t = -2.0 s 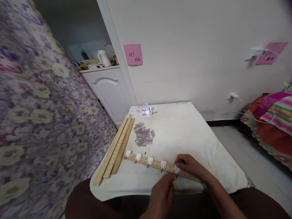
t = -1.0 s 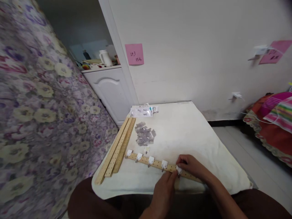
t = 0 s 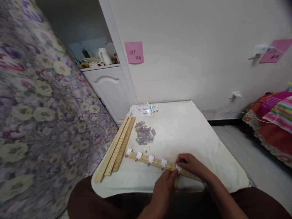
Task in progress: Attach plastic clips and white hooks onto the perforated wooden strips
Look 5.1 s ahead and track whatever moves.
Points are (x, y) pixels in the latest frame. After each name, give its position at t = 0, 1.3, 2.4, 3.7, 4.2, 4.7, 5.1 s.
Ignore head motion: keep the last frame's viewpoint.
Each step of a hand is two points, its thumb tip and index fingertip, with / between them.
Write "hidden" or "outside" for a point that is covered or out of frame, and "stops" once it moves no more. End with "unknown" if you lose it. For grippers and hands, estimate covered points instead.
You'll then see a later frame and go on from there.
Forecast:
white adhesive hook: (146, 148) (146, 148) hidden (175, 154) (178, 155) (177, 156) (179, 161)
left hand: (172, 182)/(178, 170) (172, 180)/(180, 172) (145, 149)/(146, 150) (174, 155)/(172, 155) (178, 156)/(173, 157) (177, 158)/(174, 152) (178, 159)/(177, 160)
right hand: (179, 165)/(177, 166) (179, 167)/(179, 167) (181, 157)/(180, 158) (182, 155)/(177, 148) (181, 153)/(183, 156) (181, 157)/(182, 159) (180, 156)/(181, 158)

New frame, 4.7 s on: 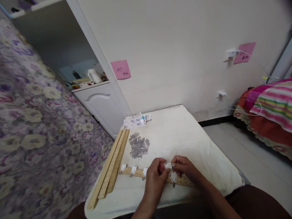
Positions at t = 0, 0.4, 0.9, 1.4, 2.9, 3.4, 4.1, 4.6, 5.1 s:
white adhesive hook: (168, 166) (171, 171) (170, 170) (169, 168) (193, 179) stops
left hand: (168, 169)/(166, 163) (170, 170)/(169, 170) (170, 169)/(168, 169) (169, 167)/(166, 166) (191, 213)/(197, 205) (189, 208)/(195, 200) (186, 202)/(192, 183) stops
right hand: (173, 167)/(174, 168) (171, 166)/(173, 168) (171, 161)/(172, 166) (171, 167)/(170, 168) (193, 175)/(191, 175) stops

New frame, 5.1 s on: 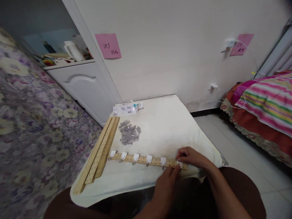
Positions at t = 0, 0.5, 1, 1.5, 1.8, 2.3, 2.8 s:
left hand: (174, 181)/(180, 166) (174, 180)/(180, 166) (174, 181)/(181, 167) (172, 183)/(179, 167) (170, 187)/(172, 189) (129, 182)/(128, 188) (122, 182)/(121, 187)
right hand: (180, 161)/(178, 161) (182, 165)/(177, 162) (181, 167)/(177, 162) (181, 159)/(178, 156) (181, 149)/(181, 149) (180, 148)/(182, 149) (144, 162)/(144, 158)

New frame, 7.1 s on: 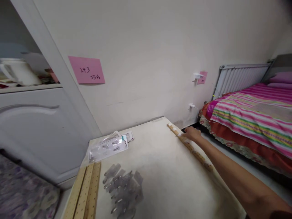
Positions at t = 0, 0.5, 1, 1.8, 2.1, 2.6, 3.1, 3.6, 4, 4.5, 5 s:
perforated wooden strip with white hooks: (185, 141) (190, 148) stops
perforated wooden strip: (94, 192) (94, 192) (94, 192) (94, 192) outside outside outside outside outside outside outside
right hand: (182, 135)/(185, 133) (173, 215)/outside outside outside outside outside outside outside outside/(205, 215) (214, 214)/(204, 203) (213, 206)/(204, 193)

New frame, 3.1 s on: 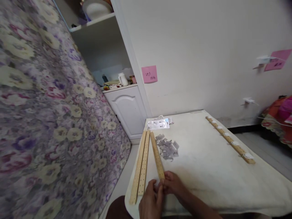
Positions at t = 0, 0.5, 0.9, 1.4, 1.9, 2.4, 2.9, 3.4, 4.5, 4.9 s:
perforated wooden strip: (157, 158) (188, 189) (191, 179) (194, 175) (194, 173) (193, 173) (192, 174) (191, 174) (196, 175) (196, 175)
clear plastic adhesive hook: hidden hidden hidden hidden hidden hidden hidden (175, 146) (167, 182) (169, 186)
left hand: (160, 186)/(158, 182) (151, 180)/(146, 172) (150, 182)/(153, 169) (152, 178)/(159, 169) (158, 178)/(157, 169) (157, 178)/(156, 170) (157, 179)/(156, 171) (157, 180)/(156, 171) (163, 184)/(164, 185) (166, 186)/(165, 193)
right hand: (161, 180)/(161, 178) (224, 194)/(214, 194) (232, 185)/(226, 177) (235, 179)/(227, 171) (237, 176)/(231, 168) (236, 176)/(231, 167) (228, 167)/(226, 163) (179, 153)/(176, 151) (173, 178)/(171, 180) (175, 183)/(171, 183)

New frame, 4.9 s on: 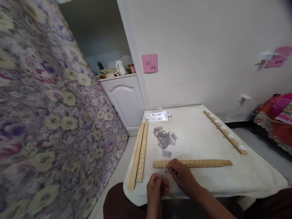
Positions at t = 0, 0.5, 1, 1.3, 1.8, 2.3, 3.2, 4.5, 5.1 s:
clear plastic adhesive hook: (166, 173) (166, 173) (168, 177) (169, 178) (170, 174) (157, 165) (156, 164) stops
left hand: (163, 174)/(162, 180) (163, 175)/(163, 181) (166, 176)/(165, 182) (168, 177)/(166, 182) (166, 177)/(166, 180) (155, 176)/(157, 173) (155, 170)/(156, 167) (155, 169)/(155, 166) (156, 169)/(157, 167)
right hand: (173, 171)/(168, 171) (171, 171)/(170, 169) (170, 173)/(170, 173) (170, 174)/(171, 173) (171, 167)/(169, 165) (160, 158)/(157, 158) stops

